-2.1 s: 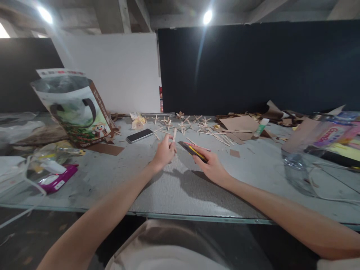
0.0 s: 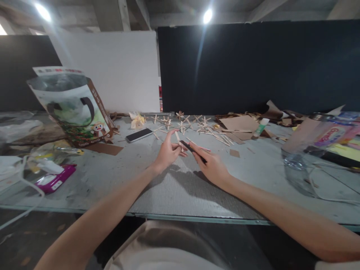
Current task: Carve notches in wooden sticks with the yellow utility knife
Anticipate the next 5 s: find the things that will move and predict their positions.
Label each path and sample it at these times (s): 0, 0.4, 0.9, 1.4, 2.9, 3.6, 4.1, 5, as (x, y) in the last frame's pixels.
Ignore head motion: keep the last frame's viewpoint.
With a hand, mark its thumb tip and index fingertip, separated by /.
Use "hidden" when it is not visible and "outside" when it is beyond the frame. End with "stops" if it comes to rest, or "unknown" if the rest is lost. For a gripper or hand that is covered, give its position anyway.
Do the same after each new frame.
left hand: (184, 146)/(179, 131) (184, 147)/(180, 134) (183, 149)/(183, 139) (184, 147)/(181, 139) (183, 148)/(182, 139) (179, 149)/(185, 139) (182, 145)/(178, 128) (183, 142)/(173, 128)

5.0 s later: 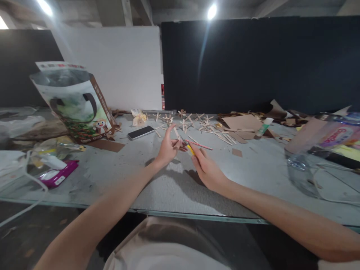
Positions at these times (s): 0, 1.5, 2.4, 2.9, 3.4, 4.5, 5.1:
short wooden stick: (178, 136) (181, 139) (182, 139) (181, 138) (170, 133) (177, 138) (178, 139)
left hand: (185, 140)/(175, 126) (185, 143)/(184, 136) (188, 144)/(184, 135) (181, 143)/(185, 136) (176, 137)/(170, 134) (190, 139)/(180, 140) (189, 139)/(180, 140)
right hand: (193, 157)/(188, 143) (192, 160)/(186, 146) (192, 157)/(185, 144) (193, 156)/(187, 150) (194, 154)/(188, 153) (196, 152)/(191, 144) (196, 153)/(190, 147)

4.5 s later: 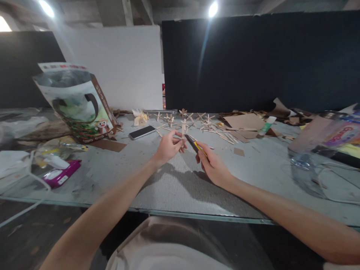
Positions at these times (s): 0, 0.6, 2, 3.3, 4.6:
yellow and black utility knife: (196, 147) (196, 147) (196, 149) (204, 151) (197, 149)
short wooden stick: (178, 137) (179, 138) (185, 135) (201, 140) (183, 136)
left hand: (191, 138)/(181, 139) (190, 138)/(181, 140) (186, 145)/(191, 137) (203, 151)/(204, 131) (186, 145)/(187, 128)
right hand: (198, 152)/(192, 143) (197, 152)/(191, 146) (198, 152)/(191, 147) (203, 148)/(201, 156) (196, 152)/(189, 149)

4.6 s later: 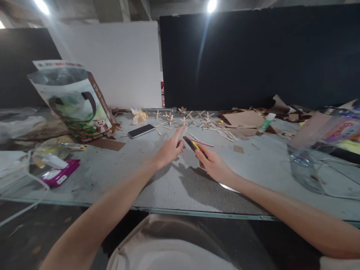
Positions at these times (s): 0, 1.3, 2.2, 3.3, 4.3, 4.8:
yellow and black utility knife: (196, 147) (199, 143) (199, 143) (199, 143) (202, 141) (206, 143)
short wooden stick: (182, 134) (177, 136) (178, 136) (178, 136) (182, 141) (187, 159)
left hand: (185, 143)/(186, 126) (184, 136)/(184, 138) (184, 137)/(185, 138) (184, 136)/(181, 136) (187, 142)/(183, 144) (181, 160)/(182, 161)
right hand: (195, 150)/(188, 147) (199, 147)/(191, 138) (199, 146)/(192, 138) (199, 147)/(192, 139) (201, 145)/(194, 138) (203, 146)/(204, 151)

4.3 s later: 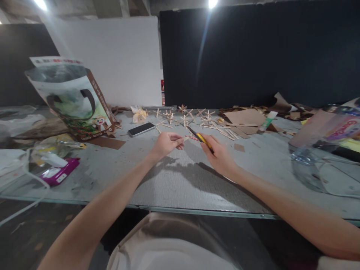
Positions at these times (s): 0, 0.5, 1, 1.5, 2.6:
yellow and black utility knife: (202, 140) (206, 142) (203, 150) hidden (201, 155)
short wooden stick: (183, 140) (188, 158) (184, 161) (185, 162) (185, 163)
left hand: (187, 140)/(184, 142) (181, 158)/(182, 160) (182, 162)/(189, 152) (184, 167)/(188, 159) (184, 167)/(190, 157)
right hand: (202, 143)/(195, 136) (204, 144)/(205, 149) (200, 153)/(206, 157) unknown

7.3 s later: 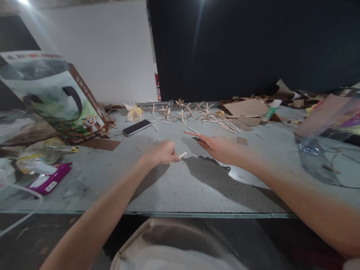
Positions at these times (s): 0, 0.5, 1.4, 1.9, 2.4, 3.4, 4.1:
yellow and black utility knife: (210, 151) (206, 150) (206, 147) (206, 150) (212, 149) (209, 142) (204, 149)
short wooden stick: (180, 157) (182, 131) (190, 133) (188, 137) (188, 134) (191, 133) (186, 133)
left hand: (179, 160)/(170, 162) (180, 136)/(178, 142) (187, 137)/(190, 139) (185, 140)/(187, 145) (187, 134)/(189, 138) (197, 135)/(195, 137) (194, 133)/(189, 135)
right hand: (200, 144)/(201, 146) (196, 143)/(191, 141) (197, 141)/(193, 139) (194, 143)/(191, 147) (194, 135)/(193, 141) (205, 124)/(205, 133) (195, 136)/(197, 144)

